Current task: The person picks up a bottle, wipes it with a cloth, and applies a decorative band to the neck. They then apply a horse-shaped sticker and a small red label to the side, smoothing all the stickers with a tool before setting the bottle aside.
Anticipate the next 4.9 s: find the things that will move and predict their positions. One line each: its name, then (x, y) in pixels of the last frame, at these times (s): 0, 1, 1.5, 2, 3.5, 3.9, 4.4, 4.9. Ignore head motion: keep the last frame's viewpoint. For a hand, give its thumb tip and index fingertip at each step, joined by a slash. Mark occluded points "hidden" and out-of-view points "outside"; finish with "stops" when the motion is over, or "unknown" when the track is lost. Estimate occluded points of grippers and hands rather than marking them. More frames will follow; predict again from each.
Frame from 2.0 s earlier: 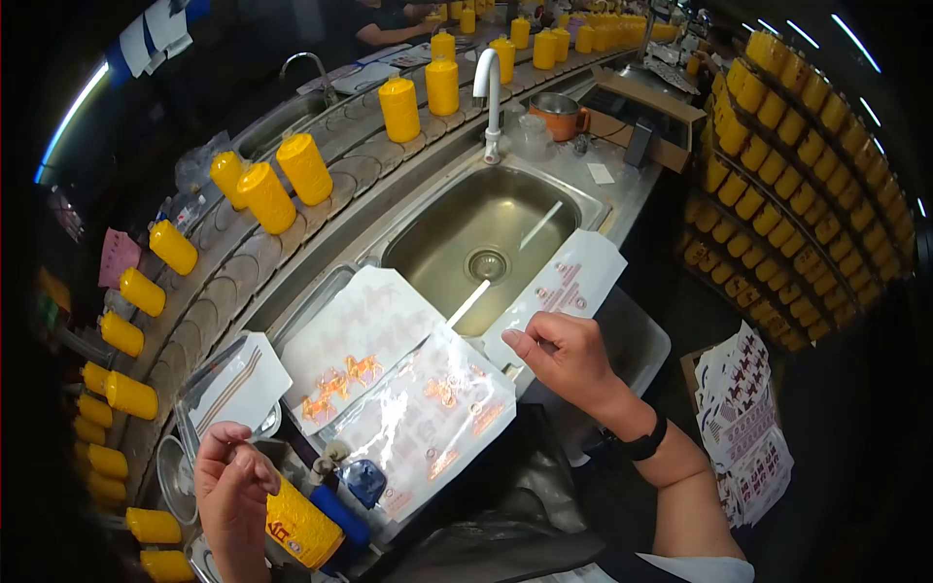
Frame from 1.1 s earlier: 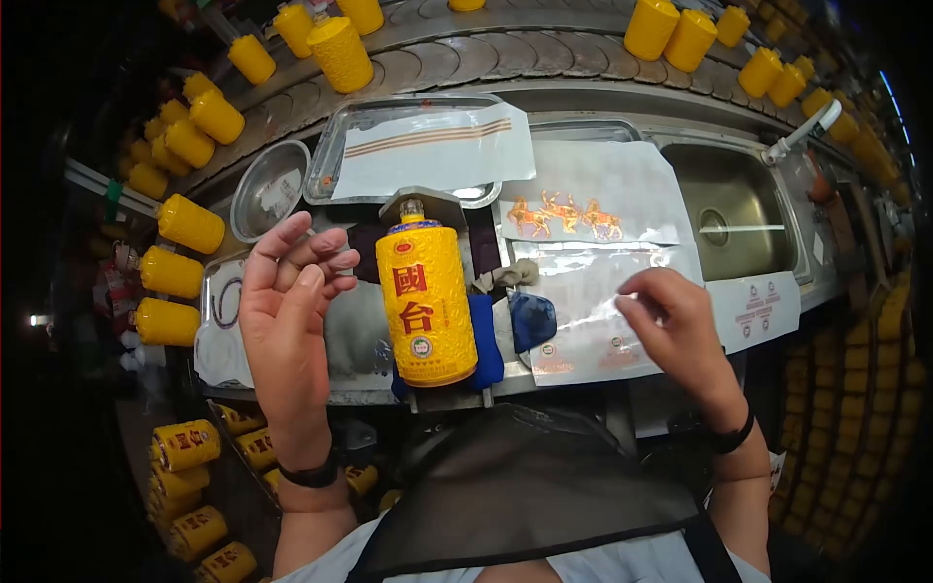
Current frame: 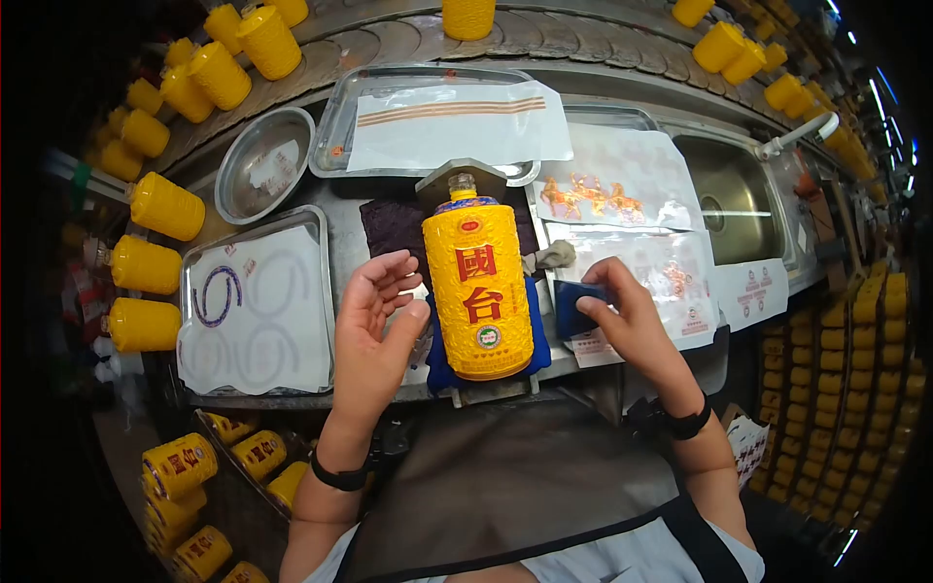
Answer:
blue scraper: (577, 308) (585, 296) (622, 309) (614, 336) hidden hidden hidden hidden
gray cloth finger sleeve with black band: (551, 257) (543, 256) (561, 271) (560, 286) (552, 254) (528, 288) (515, 288) (428, 280)
gray cloth finger sleeve: hidden hidden hidden hidden hidden hidden (621, 297) (579, 264)
left hand: (422, 305)/(404, 255) (378, 313)/(369, 274) (472, 326)/(473, 278) (553, 309)/(556, 269) (554, 410)/(581, 259) (500, 361)/(560, 286) (520, 335)/(515, 248) (483, 344)/(470, 263)
right hand: (584, 306)/(589, 284) (564, 263)/(565, 257) (588, 264)/(579, 261) (594, 269)/(592, 254) (553, 323)/(565, 317) (558, 334)/(580, 315) (517, 370)/(524, 360) (595, 277)/(591, 256)

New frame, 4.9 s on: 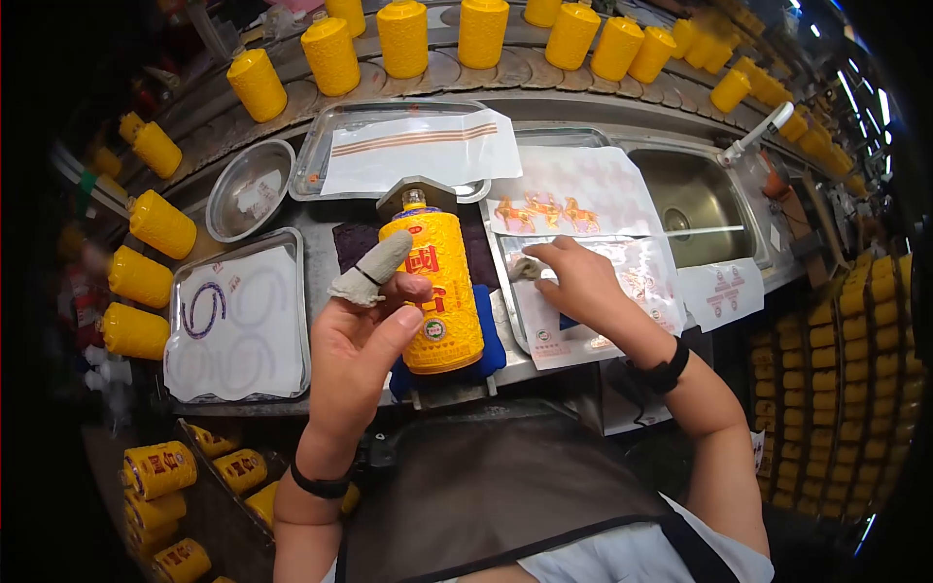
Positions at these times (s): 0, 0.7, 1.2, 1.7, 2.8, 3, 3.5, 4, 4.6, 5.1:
blue scraper: hidden (564, 349) (587, 342) (646, 359) (619, 385) (614, 390) (635, 365) (638, 365) (642, 364) (642, 391)
gray cloth finger sleeve with black band: (372, 268) (457, 286) (480, 249) (538, 258) (523, 264) (497, 265) (508, 254) (510, 241) (500, 256) (510, 266)
gray cloth finger sleeve: (526, 268) (498, 310) (540, 304) (571, 276) (573, 278) (583, 271) (570, 263) (567, 265) (600, 264) (582, 344)
left hand: (413, 317)/(402, 249) (487, 335)/(479, 265) (520, 298)/(513, 281) (559, 301)/(562, 268) (565, 324)/(568, 315) (556, 328)/(548, 318) (550, 311)/(549, 289) (567, 307)/(551, 273) (561, 320)/(554, 267) (564, 333)/(544, 275)
right hand: (544, 280)/(540, 262) (516, 296)/(519, 321) (555, 334)/(545, 303) (624, 316)/(578, 244) (570, 325)/(609, 230) (583, 327)/(616, 211) (618, 297)/(573, 230) (594, 364)/(604, 214) (689, 292)/(625, 200) (611, 335)/(551, 248)

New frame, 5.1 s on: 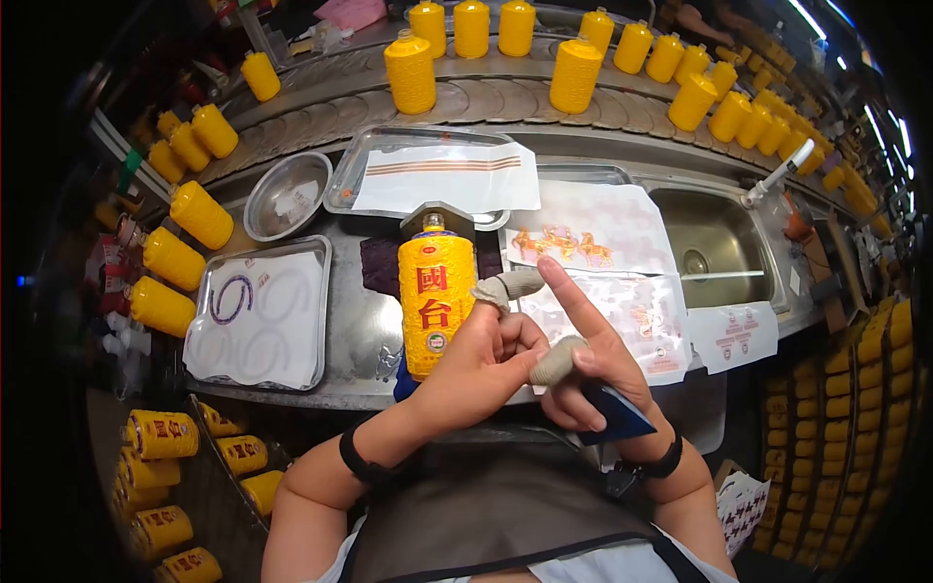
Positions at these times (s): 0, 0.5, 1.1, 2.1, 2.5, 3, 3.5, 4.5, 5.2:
blue scraper: (615, 414) (602, 350) hidden hidden hidden hidden hidden hidden hidden
gray cloth finger sleeve with black band: (506, 287) (337, 284) (377, 312) (377, 317) (378, 316) (378, 306) stops
gray cloth finger sleeve: (557, 361) (589, 306) (491, 345) stops
left hand: (549, 353)/(539, 299) (388, 314)/(366, 271) (424, 357)/(398, 298) (417, 360)/(398, 302) (419, 360)/(400, 302) (430, 353)/(401, 292) (431, 352)/(402, 294) stops
right hand: (584, 355)/(544, 274) (609, 279)/(581, 286) (458, 360)/(484, 343) (456, 361)/(483, 341) (455, 361)/(484, 341) (457, 363)/(486, 341) (452, 363)/(485, 341) stops

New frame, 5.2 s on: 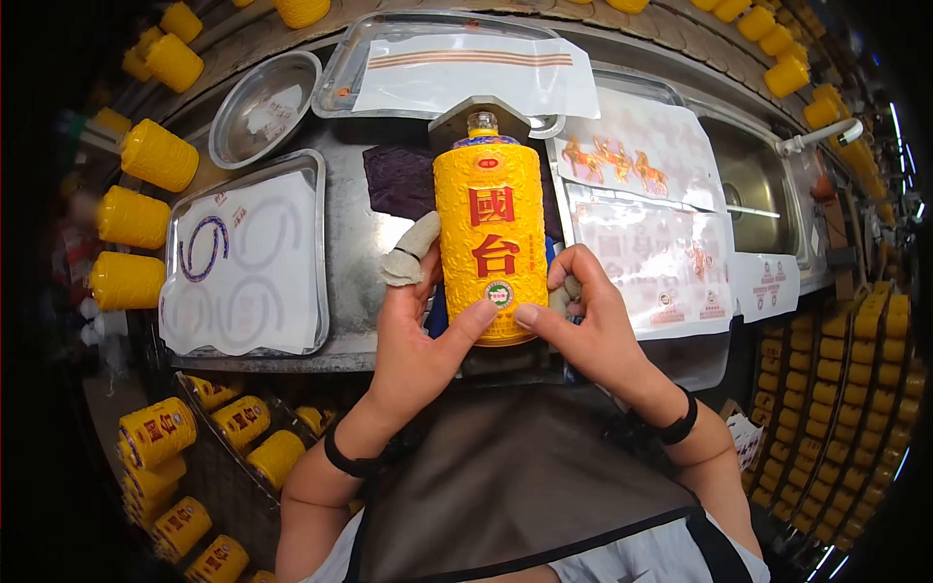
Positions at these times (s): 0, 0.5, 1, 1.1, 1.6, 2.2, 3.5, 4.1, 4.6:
left hand: (490, 304)/(443, 225) (491, 302)/(441, 223) (465, 319)/(433, 231) (470, 323)/(436, 231) (473, 322)/(436, 234) (448, 317)/(429, 236) unknown
right hand: (517, 314)/(559, 290) (506, 302)/(559, 283) (549, 299)/(557, 293) (542, 307)/(557, 293) (524, 322)/(556, 294) (547, 311)/(554, 291) (528, 320)/(554, 292) (549, 307)/(556, 293) (536, 314)/(556, 290)

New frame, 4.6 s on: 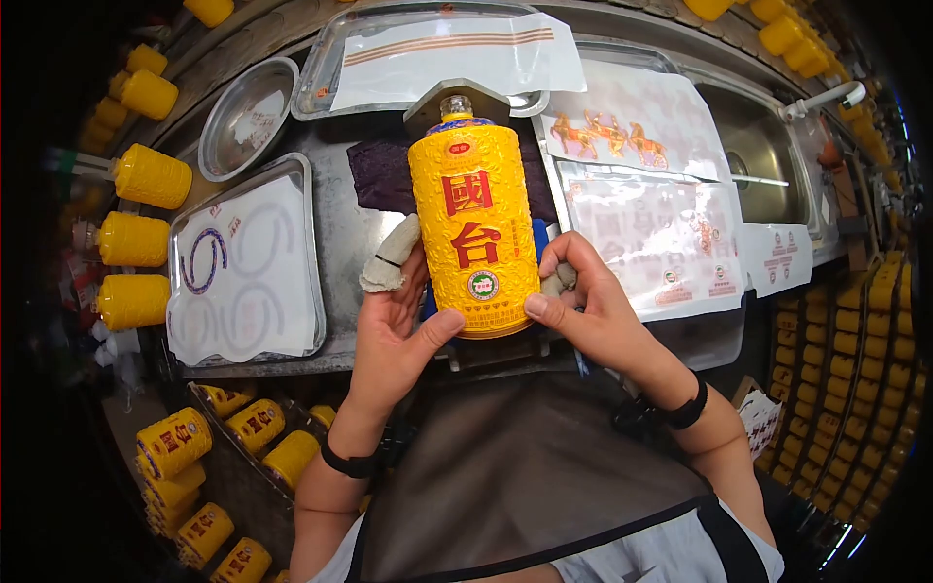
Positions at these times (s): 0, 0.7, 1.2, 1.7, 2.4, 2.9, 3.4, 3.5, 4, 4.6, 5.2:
blue scraper: hidden hidden hidden hidden hidden hidden hidden (603, 283) (498, 284) (497, 322) (570, 326)
gray cloth finger sleeve: (558, 280) (556, 282) (560, 278) (551, 268) (551, 270) (555, 268) (561, 264) (585, 247) (557, 224) (548, 311) (603, 276)
right hand: (525, 303)/(547, 275) (522, 308)/(547, 275) (522, 297)/(549, 273) (495, 291)/(549, 257) (494, 292)/(549, 255) (505, 303)/(548, 261) (535, 271)/(551, 252) (590, 223)/(581, 230) (519, 294)/(496, 259) (530, 355)/(503, 346) (565, 314)/(594, 288)

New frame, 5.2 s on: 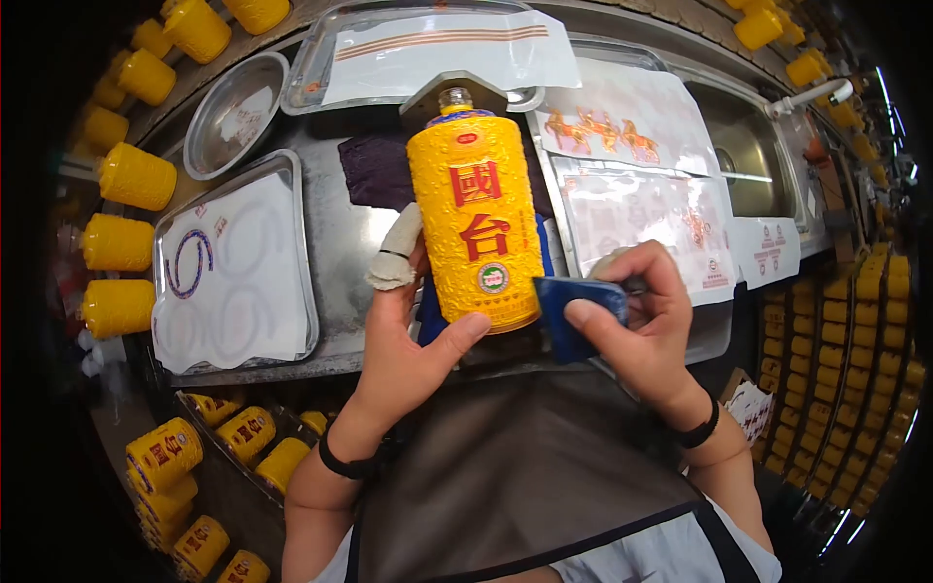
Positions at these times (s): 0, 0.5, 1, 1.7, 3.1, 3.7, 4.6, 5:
yellow bottle with red characters: (475, 219) (472, 222) (467, 223) (476, 220) (455, 411) outside (206, 555) (201, 552)
blue scraper: (577, 316) (598, 296) hidden hidden hidden hidden hidden hidden
gray cloth finger sleeve with black band: (395, 248) (416, 317) (441, 347) (456, 326) (245, 406) outside outside (92, 398)
gray cloth finger sleeve: (609, 265) (574, 288) (540, 310) (562, 306) hidden hidden hidden hidden
left hand: (485, 319)/(424, 219) (484, 349)/(427, 262) (469, 369)/(449, 317) (489, 361)/(471, 294) (292, 460)/(318, 375) outside (171, 559)/(174, 569) (118, 383)/(108, 393)
right hand: (572, 305)/(600, 278) (610, 276)/(622, 260) (537, 355)/(514, 335) (550, 359)/(542, 330) (544, 402)/(525, 364) (525, 408)/(430, 386) (532, 383)/(486, 326) (538, 351)/(506, 280)

